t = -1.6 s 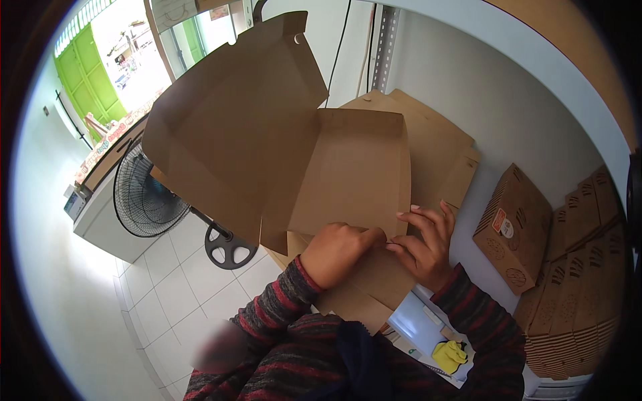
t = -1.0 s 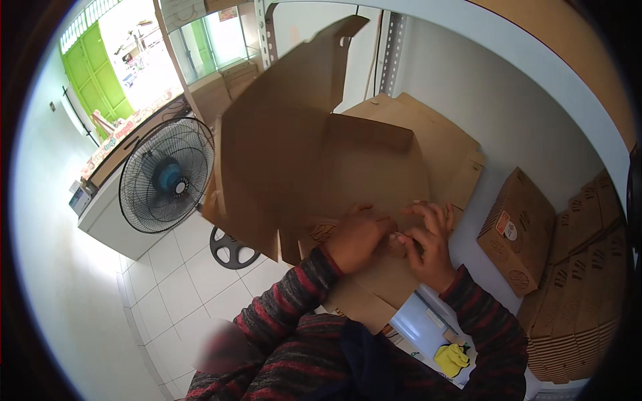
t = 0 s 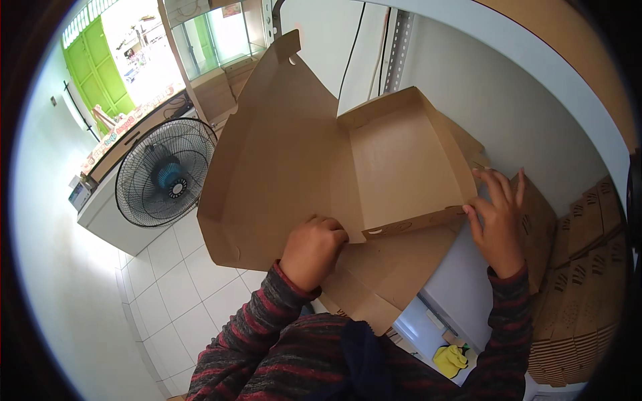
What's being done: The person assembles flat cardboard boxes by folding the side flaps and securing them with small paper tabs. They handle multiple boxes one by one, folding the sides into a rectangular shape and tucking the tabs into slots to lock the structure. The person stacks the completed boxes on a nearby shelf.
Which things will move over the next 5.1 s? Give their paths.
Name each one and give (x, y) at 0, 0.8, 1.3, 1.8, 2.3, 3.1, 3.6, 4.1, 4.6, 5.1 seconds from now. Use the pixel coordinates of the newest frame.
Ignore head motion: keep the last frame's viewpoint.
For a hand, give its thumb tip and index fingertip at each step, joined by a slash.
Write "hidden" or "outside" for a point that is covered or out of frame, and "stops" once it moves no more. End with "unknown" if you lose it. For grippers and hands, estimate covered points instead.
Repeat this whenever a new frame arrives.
brown cardboard box with hinged lid: (336, 175) (340, 174) (351, 177) (355, 177) (356, 175) (358, 175) stops
left hand: (336, 248)/(343, 238) (341, 233)/(336, 224) (357, 240)/(362, 237) (366, 241)/(367, 238) (363, 244)/(366, 238) stops
right hand: (470, 208)/(474, 205) (392, 245)/(394, 243) (390, 265)/(393, 267) (391, 267)/(392, 266) (390, 264)/(390, 262) (386, 261)/(388, 260) (384, 266)/(386, 263) (384, 262)/(385, 260) stops

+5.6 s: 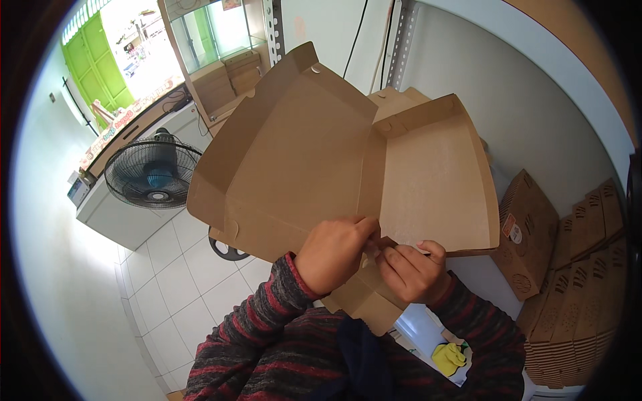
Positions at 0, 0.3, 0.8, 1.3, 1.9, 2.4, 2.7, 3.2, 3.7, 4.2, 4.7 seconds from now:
brown cardboard box with hinged lid: (362, 174) (364, 175) (367, 174) (368, 175) (381, 177) (396, 180) (400, 178) (407, 172) (408, 172) (412, 175) (416, 174)
left hand: (365, 240)/(369, 237) (368, 242)/(371, 237) (368, 260)/(378, 236) (378, 258)/(381, 230) (325, 306)/(337, 248) (281, 249)/(295, 229) (287, 257)/(299, 246) (325, 244)/(321, 238) (349, 255)/(347, 247) (361, 256)/(365, 246) (366, 263)/(376, 247)
right hand: (387, 261)/(386, 257) (385, 266)/(388, 262) (393, 254)/(395, 254) (394, 255)/(393, 250) (411, 239)/(410, 241) (430, 234)/(430, 239) (437, 234)/(437, 238) (383, 276)/(385, 256) (381, 267)/(382, 264) (386, 265)/(383, 257) (389, 261)/(386, 254)

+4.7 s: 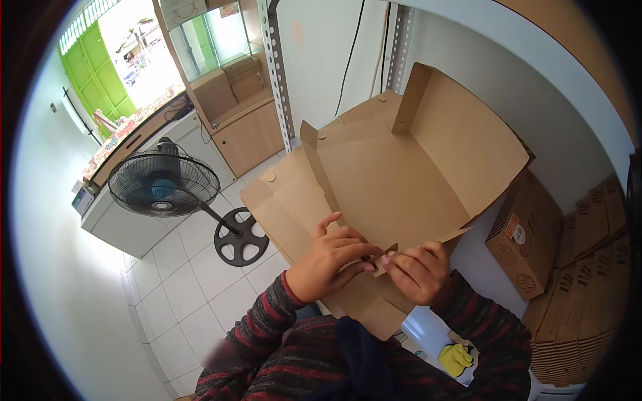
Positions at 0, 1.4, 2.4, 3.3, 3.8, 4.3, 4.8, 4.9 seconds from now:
brown cardboard box with hinged lid: (416, 178) (419, 174) (417, 177) (421, 181) (432, 218) (426, 245) (372, 182) (351, 175)
left hand: (369, 269)/(379, 253) (367, 261)/(364, 251) (367, 259)/(349, 264) (340, 261)/(340, 249) (274, 199)/(273, 166) (367, 200)/(361, 135) (277, 141)/(282, 130) (262, 140)/(265, 130)
right hand: (392, 267)/(389, 259) (386, 259)/(389, 253) (413, 218)/(425, 229) (533, 164)/(538, 143) (558, 162)/(543, 150) (566, 167)/(545, 140) (561, 157)/(538, 133) (549, 151)/(533, 136)

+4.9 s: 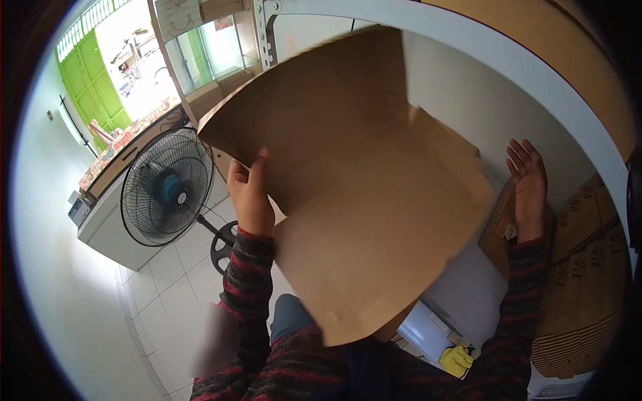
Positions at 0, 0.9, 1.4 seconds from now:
brown cardboard box with hinged lid: (346, 185) (321, 178) (319, 176)
left hand: (261, 154)/(263, 145) (354, 270)/(358, 244) (362, 232)/(349, 229)
right hand: (536, 153)/(521, 139) (418, 239)/(419, 233) (409, 233)/(414, 225)

